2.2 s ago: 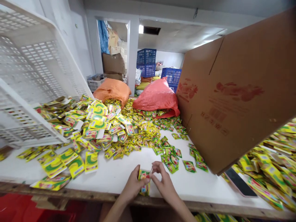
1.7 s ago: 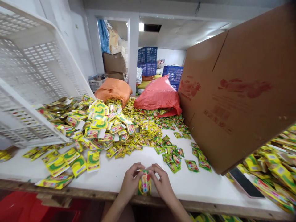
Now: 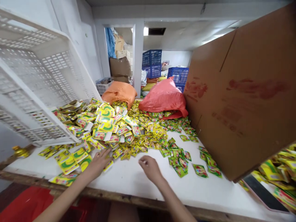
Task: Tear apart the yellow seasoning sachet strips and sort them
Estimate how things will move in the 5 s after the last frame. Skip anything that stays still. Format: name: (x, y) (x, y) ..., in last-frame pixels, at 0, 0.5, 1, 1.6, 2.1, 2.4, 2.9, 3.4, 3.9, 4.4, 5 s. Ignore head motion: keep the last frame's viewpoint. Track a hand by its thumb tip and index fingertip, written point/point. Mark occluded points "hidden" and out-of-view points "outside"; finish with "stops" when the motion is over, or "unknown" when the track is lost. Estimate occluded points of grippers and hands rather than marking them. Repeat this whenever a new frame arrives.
yellow seasoning pouch: (106, 163) (116, 164) (133, 170) (152, 181) (152, 184) (152, 185) (150, 181) stops
small yellow sachet: hidden (137, 160) (183, 163) (173, 165) (158, 166) (154, 172) hidden hidden hidden hidden hidden
left hand: (101, 163)/(114, 158) (116, 170)/(118, 156) (137, 173)/(138, 168) (160, 178)/(160, 171) (162, 185)/(161, 181) (162, 185)/(160, 183) (159, 181)/(158, 174) (153, 177)/(146, 160) (149, 174)/(151, 171) (147, 174)/(147, 173) (148, 170)/(150, 172)
right hand: (139, 159)/(138, 161) (140, 157)/(141, 154) (187, 159)/(190, 165) (177, 166)/(180, 162) (163, 166)/(159, 162) (157, 175)/(152, 173) (151, 172)/(152, 177) (157, 174)/(157, 170) (155, 171)/(151, 173) (154, 171)/(152, 172) (153, 172)/(150, 172)

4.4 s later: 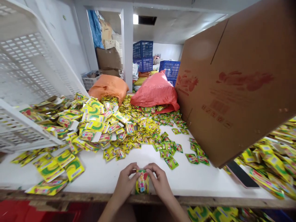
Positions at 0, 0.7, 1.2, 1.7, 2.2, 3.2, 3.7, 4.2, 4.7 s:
yellow seasoning pouch: (74, 168) (74, 168) (74, 168) (91, 164) (101, 168) (138, 180) (149, 183) (145, 181) (146, 180)
small yellow sachet: hidden hidden hidden hidden (125, 153) (168, 163) (161, 185) (151, 161) (150, 164)
left hand: (140, 173)/(141, 172) (141, 169)/(143, 170) (137, 176)/(140, 170) (98, 177)/(95, 169) (105, 169)/(99, 165) (143, 173)/(142, 165) (156, 180)/(156, 175) stops
right hand: (148, 169)/(145, 170) (146, 170)/(144, 171) (150, 175)/(147, 174) unknown

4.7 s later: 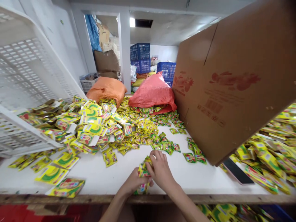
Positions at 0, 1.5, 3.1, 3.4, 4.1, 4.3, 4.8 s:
yellow seasoning pouch: (68, 187) (68, 187) (101, 182) (103, 177) (127, 173) (135, 174) (149, 176)
small yellow sachet: (110, 158) (110, 158) (110, 158) (113, 155) (154, 167) (159, 174) (156, 167)
small green sachet: (154, 166) (154, 166) (154, 166) (154, 166) (157, 171) (161, 179) hidden
left hand: (152, 179)/(153, 176) (137, 173)/(138, 165) (104, 182)/(96, 169) (105, 177)/(99, 171) (133, 176)/(131, 168) (141, 176)/(140, 171) (154, 186)/(151, 187)
right hand: (148, 163)/(147, 161) (144, 169)/(141, 164) (122, 163)/(122, 162) (111, 160)/(116, 156) (157, 171)/(152, 163) (162, 176)/(160, 173) (156, 171)/(153, 166)

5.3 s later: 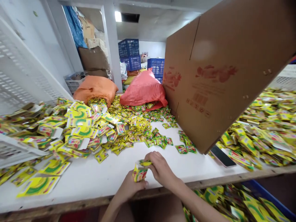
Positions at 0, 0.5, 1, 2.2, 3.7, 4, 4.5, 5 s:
yellow seasoning pouch: (140, 173) (137, 173) (135, 175) (131, 176) hidden hidden hidden hidden
yellow seasoning pouch: hidden hidden hidden hidden (76, 144) (75, 152) (89, 175) (104, 170)
small yellow sachet: (145, 163) (138, 165) hidden hidden hidden hidden hidden hidden
small yellow sachet: hidden hidden hidden (100, 157) (100, 157) (100, 157) (123, 166) (146, 142)
left hand: (146, 184)/(142, 181) (146, 181)/(145, 177) (145, 184)/(144, 176) (130, 170)/(131, 163) (77, 150)/(85, 140) (80, 146)/(83, 143) (98, 162)/(93, 153) (105, 160)/(107, 156)
right hand: (149, 165)/(144, 164) (141, 167)/(139, 166) (138, 169)/(138, 171) (139, 166)/(135, 159) (166, 175)/(164, 172) (116, 159)/(114, 160) (124, 168)/(123, 160) (146, 145)/(144, 141)

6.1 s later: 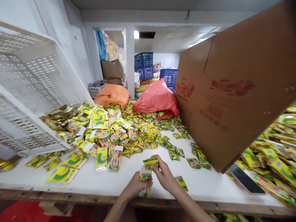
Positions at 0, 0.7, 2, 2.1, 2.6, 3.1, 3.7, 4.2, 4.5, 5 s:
small yellow sachet: (151, 163) (145, 170) hidden hidden hidden hidden hidden hidden hidden hidden
left hand: (153, 184)/(151, 181) (154, 182)/(152, 180) (145, 177)/(138, 166) (144, 177)/(136, 168) (142, 179)/(142, 176) (141, 175)/(144, 175) (141, 175)/(142, 173) stops
right hand: (153, 166)/(152, 165) (151, 173)/(147, 169) (151, 176)/(150, 170) (150, 177)/(150, 171) (148, 173)/(145, 175) (146, 176)/(143, 174) (146, 172)/(144, 175) (146, 173)/(147, 175) (147, 171)/(147, 175) (149, 170)/(147, 173)

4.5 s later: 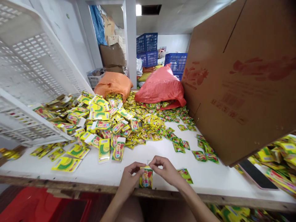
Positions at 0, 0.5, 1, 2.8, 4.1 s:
yellow seasoning pouch: (119, 150) (119, 150) (119, 150) (118, 147) (125, 166)
left hand: (144, 170)/(146, 167) (143, 169)/(145, 165) (144, 169)/(146, 165) (122, 150)/(115, 142) (131, 166)/(128, 161)
right hand: (151, 166)/(151, 169) (153, 164)/(151, 167) (152, 164)/(155, 170) (188, 182)/(185, 175) (162, 152)/(163, 150)

